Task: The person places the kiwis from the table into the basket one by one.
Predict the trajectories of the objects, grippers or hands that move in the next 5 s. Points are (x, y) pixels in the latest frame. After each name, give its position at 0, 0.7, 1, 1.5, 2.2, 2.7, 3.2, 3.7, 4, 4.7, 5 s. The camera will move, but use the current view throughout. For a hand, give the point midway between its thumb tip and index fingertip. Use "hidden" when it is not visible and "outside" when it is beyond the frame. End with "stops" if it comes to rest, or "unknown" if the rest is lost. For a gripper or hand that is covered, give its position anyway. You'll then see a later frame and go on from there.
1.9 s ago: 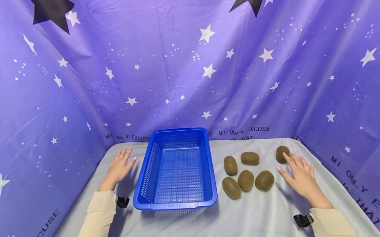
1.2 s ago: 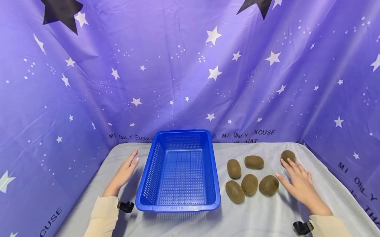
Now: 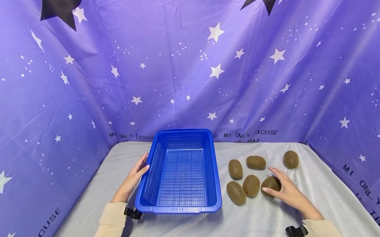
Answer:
brown kiwi: (271, 187) (269, 185) (269, 184) (267, 179) (261, 176) (255, 173) (247, 171) (233, 168) (228, 166) (214, 164) (208, 166)
right hand: (270, 179) (269, 185) (269, 183) (267, 178) (263, 174) (257, 171) (247, 169) (234, 166) (227, 163) (214, 163) (208, 165)

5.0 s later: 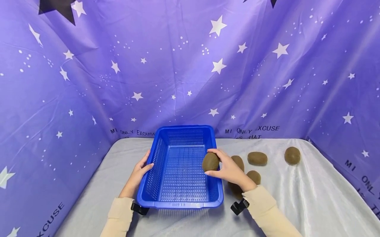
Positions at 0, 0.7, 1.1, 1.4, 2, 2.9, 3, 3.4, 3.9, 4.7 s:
brown kiwi: (211, 163) (171, 193) stops
right hand: (209, 161) (209, 164) (219, 163) (228, 164) (243, 168) (250, 175) (250, 176) (250, 178) (251, 178) (252, 175)

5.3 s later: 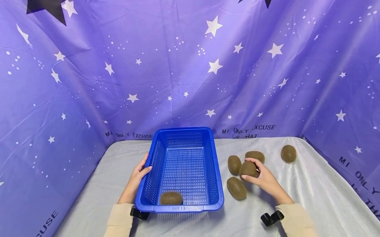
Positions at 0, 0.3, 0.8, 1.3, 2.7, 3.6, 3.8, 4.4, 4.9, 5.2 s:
brown kiwi: (248, 170) (243, 168) (238, 166) (230, 164) (210, 163) (177, 183) stops
right hand: (247, 168) (243, 165) (238, 163) (229, 162) (208, 161) (208, 162) (210, 162) (222, 163) (229, 169) (231, 173)

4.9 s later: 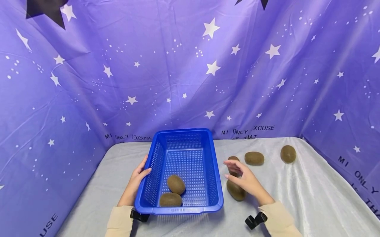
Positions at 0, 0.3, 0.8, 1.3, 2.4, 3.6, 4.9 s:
brown kiwi: (235, 190) (235, 190) (235, 190) (235, 188) (236, 188) (232, 170) (213, 162)
right hand: (228, 170) (230, 173) (231, 178) (233, 186) (234, 188) (232, 169) (212, 161)

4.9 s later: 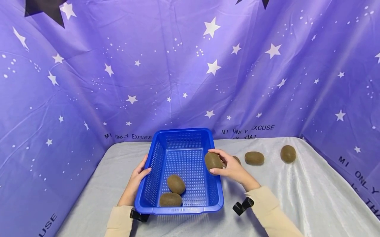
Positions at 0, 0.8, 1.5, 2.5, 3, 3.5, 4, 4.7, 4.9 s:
brown kiwi: (214, 162) (210, 162) (195, 177) stops
right hand: (213, 161) (207, 161) (207, 160) (234, 157) (236, 159) (236, 161) (236, 161) (235, 159) (233, 157)

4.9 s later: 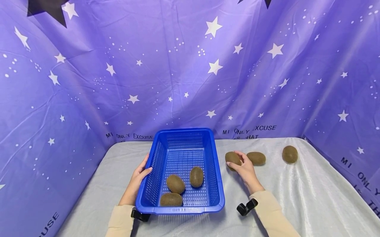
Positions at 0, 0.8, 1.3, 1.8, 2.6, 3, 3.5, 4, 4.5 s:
brown kiwi: (233, 159) (230, 156) (223, 156) (215, 157) (208, 159) (206, 162) (200, 191) stops
right hand: (235, 158) (231, 153) (223, 153) (215, 155) (207, 157) (207, 158) (216, 157) (227, 159) (237, 158)

